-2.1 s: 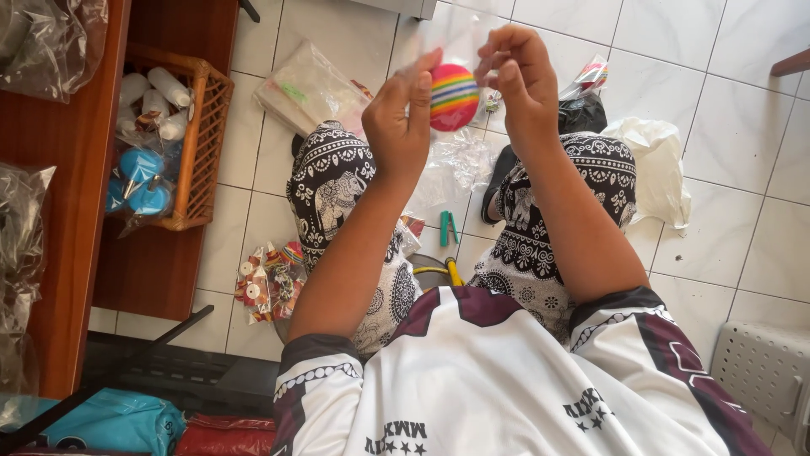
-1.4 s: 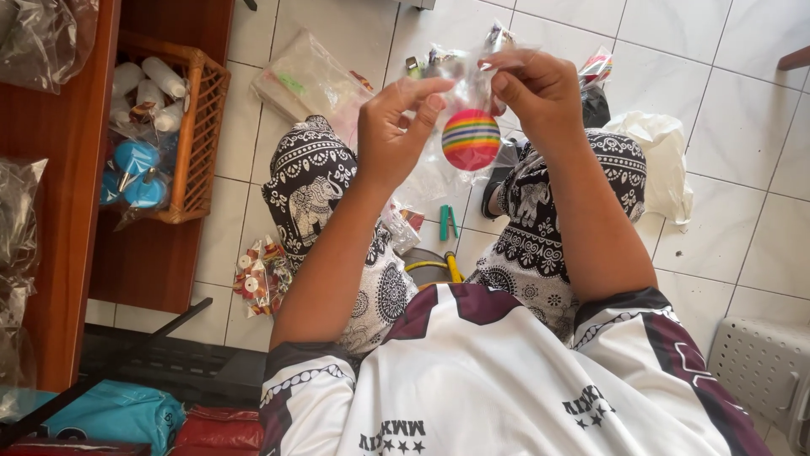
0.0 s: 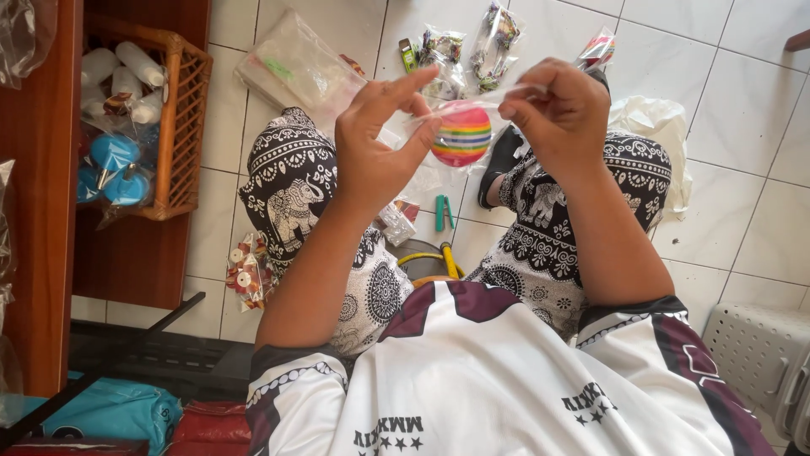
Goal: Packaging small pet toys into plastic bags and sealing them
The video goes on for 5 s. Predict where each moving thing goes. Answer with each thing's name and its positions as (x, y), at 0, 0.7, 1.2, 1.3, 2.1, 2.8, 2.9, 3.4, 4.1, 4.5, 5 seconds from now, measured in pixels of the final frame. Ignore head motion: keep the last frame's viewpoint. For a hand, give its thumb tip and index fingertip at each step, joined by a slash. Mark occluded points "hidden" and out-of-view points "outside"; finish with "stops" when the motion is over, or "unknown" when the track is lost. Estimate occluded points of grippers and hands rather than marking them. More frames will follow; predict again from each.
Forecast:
rainbow striped ball in clear plastic bag: (461, 133) (472, 180) (450, 158) (449, 162) (466, 177) (473, 210) (479, 214) (480, 214) (470, 212) (457, 194) (451, 130)
left hand: (434, 123)/(430, 72) (453, 167)/(447, 135) (436, 142)/(435, 132) (434, 142)/(431, 131) (481, 240)/(476, 139) (478, 268)/(430, 97) (482, 275)/(425, 98) (496, 267)/(419, 106) (472, 275)/(433, 107) (457, 257)/(397, 78) (477, 178)/(454, 85)
right hand: (497, 104)/(516, 94) (509, 133)/(534, 124) (488, 130)/(499, 106) (491, 131)/(505, 110) (512, 156)/(520, 168) (669, 117)/(645, 149) (640, 125)/(630, 141) (545, 183)/(526, 169) (716, 85)/(696, 90) (619, 75)/(623, 22) (491, 137)/(502, 137)

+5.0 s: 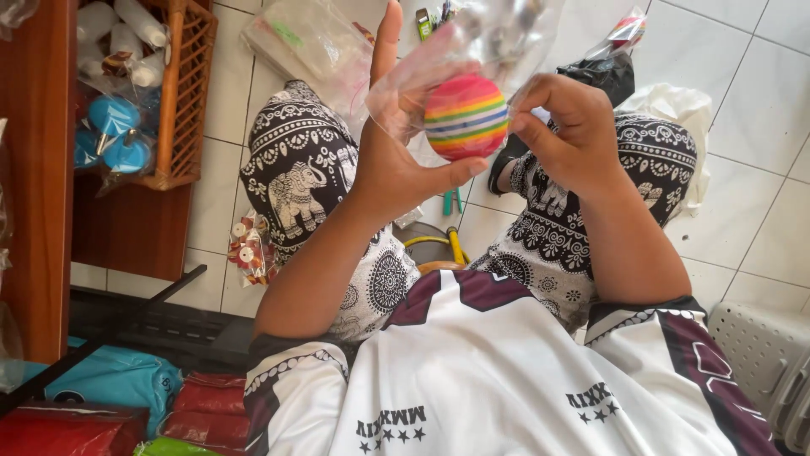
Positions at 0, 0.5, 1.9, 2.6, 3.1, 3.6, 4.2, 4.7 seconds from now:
rainbow striped ball in clear plastic bag: (464, 113) (465, 126) (471, 152) (453, 123) (443, 89) (462, 121) (405, 72) (281, 48)
left hand: (490, 165)/(470, 65) (471, 184)/(420, 28) (445, 135)/(432, 103) (433, 102)/(434, 88) (424, 65)/(418, 62) (457, 99)/(448, 93) (385, 38)/(381, 44) (220, 28)/(205, 23)
right hand: (505, 122)/(516, 122) (527, 97)/(514, 59) (499, 116)/(508, 64) (492, 99)/(517, 99) (626, 89)/(606, 54) (484, 114)/(504, 62) (486, 6)/(486, 9) (407, 104)/(403, 100)

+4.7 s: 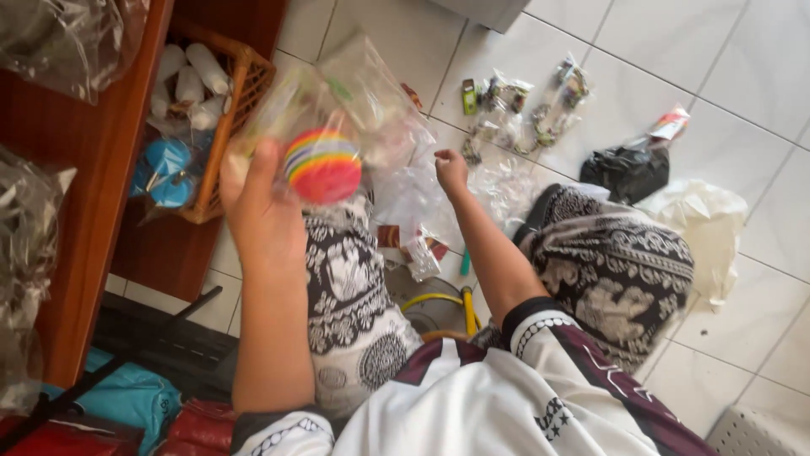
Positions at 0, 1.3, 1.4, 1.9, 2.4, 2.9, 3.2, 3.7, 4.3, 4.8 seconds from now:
rainbow striped ball in clear plastic bag: (321, 162) (374, 141) (410, 191) (475, 210) (494, 213) (497, 231) (499, 225) (493, 237) (510, 240) (500, 243)
red and yellow header card: (411, 96) (493, 42) (487, 84) (585, 207) (529, 182) (520, 196) (532, 200) (527, 217) stops
left hand: (268, 150)/(256, 143) (352, 113)/(334, 118) (411, 169)/(397, 160) (467, 183)/(459, 182) (491, 185)/(483, 184) (497, 211)/(497, 195) (485, 186)/(473, 189) (490, 192)/(481, 188) (493, 210)/(483, 204) (495, 203)/(484, 205)
right hand: (440, 161)/(436, 157) (488, 62)/(489, 56) (476, 94)/(477, 73) (592, 159)/(601, 138) (558, 158)/(544, 153) (524, 191)/(536, 185) (532, 199)/(547, 196) (527, 218)/(549, 219) (534, 223)/(564, 231) (523, 229)/(540, 227)

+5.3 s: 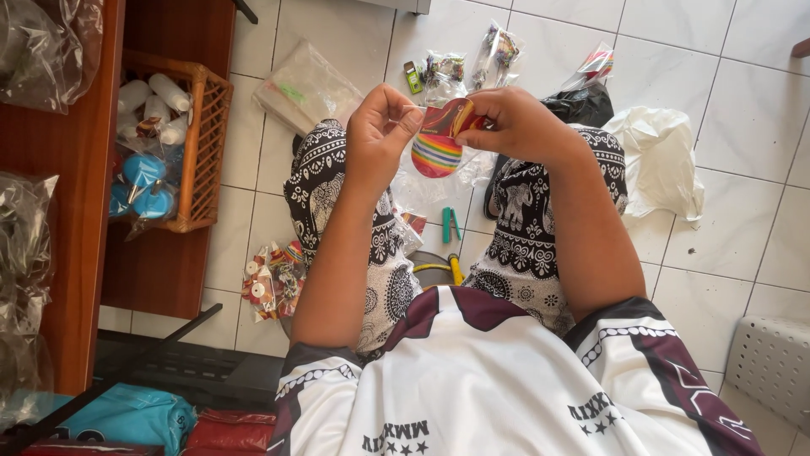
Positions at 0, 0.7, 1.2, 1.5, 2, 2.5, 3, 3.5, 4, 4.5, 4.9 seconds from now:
rainbow striped ball in clear plastic bag: (437, 152) (433, 149) (446, 150) (442, 125) (436, 141) (369, 134) (348, 133) (386, 120) (436, 126) (450, 135) (459, 135)
red and yellow header card: (448, 119) (446, 121) (455, 125) (448, 104) (436, 108) (359, 88) (341, 96) (387, 85) (442, 103) (460, 101) (465, 103)
green stapler: (449, 224) (449, 224) (449, 224) (449, 224) (449, 224) (449, 224) (445, 206) (444, 177) (530, 39) (517, 50) (511, 6)
left hand: (420, 111)/(414, 117) (416, 115)/(411, 116) (434, 136)/(436, 124) (431, 118)/(426, 111) (433, 120)/(425, 111) (349, 106)/(343, 97) (334, 112)/(325, 112) (381, 101)/(369, 97) (434, 117)/(432, 111) (449, 113)/(450, 110) (455, 116)/(456, 111)
right hand: (462, 143)/(471, 136) (462, 142)/(465, 125) (470, 144)/(473, 128) (460, 117)/(463, 103) (449, 117)/(459, 102) (448, 166)/(448, 179) (440, 233)/(456, 219) (437, 192)/(442, 187) (517, 69)/(542, 14) (538, 44)/(517, 18) (531, 47)/(496, 48)

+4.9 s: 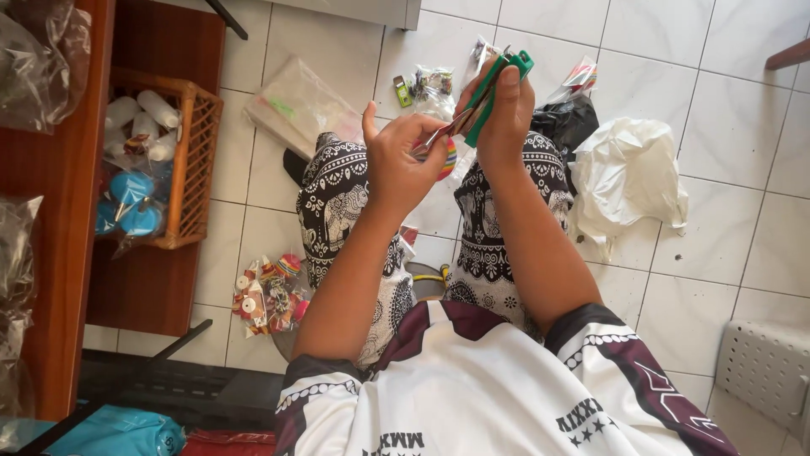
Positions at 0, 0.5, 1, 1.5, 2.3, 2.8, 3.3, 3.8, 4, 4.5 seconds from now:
rainbow striped ball in clear plastic bag: (449, 157) (453, 150) (454, 150) (456, 160) (443, 159) (305, 148) (285, 322) (254, 325) hidden hidden
red and yellow header card: (454, 125) (453, 119) (463, 117) (464, 116) (458, 121) (256, 125) (254, 324) hidden hidden hidden
green stapler: (495, 94) (498, 71) (491, 93) (492, 89) (530, 83) (529, 108) (500, 140) (473, 170) (459, 242) (449, 234)
left hand: (445, 138)/(446, 134) (454, 134)/(444, 115) (448, 130)/(444, 130) (452, 135)/(446, 126) (431, 127)/(424, 132) (253, 166)/(247, 155) (243, 343)/(233, 345) (263, 315)/(237, 338) (225, 287)/(196, 293) (362, 173)/(352, 144)
right hand: (518, 73)/(484, 73) (500, 49)/(478, 69) (502, 81)/(480, 71) (507, 69)/(477, 76) (571, 64)/(525, 52) (563, 70)/(531, 67) (517, 113)/(493, 106) (451, 180)/(471, 168) (445, 248)/(465, 238) (442, 239)/(456, 231)

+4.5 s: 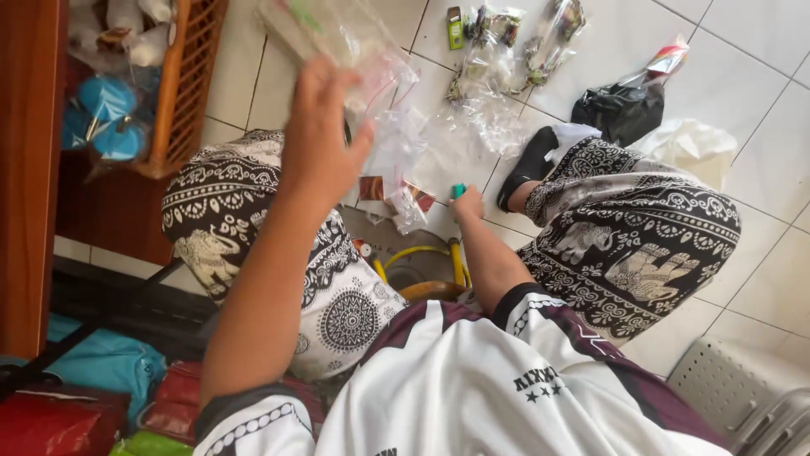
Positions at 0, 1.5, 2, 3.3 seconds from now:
green stapler: (458, 193) (416, 221) (416, 221) hidden
left hand: (368, 122)/(358, 81) (399, 140)/(402, 96) (397, 173)/(402, 135) (376, 102)/(385, 83)
right hand: (450, 199)/(467, 192) (470, 146)/(473, 137) (455, 148)/(471, 130) (524, 235)/(540, 257)

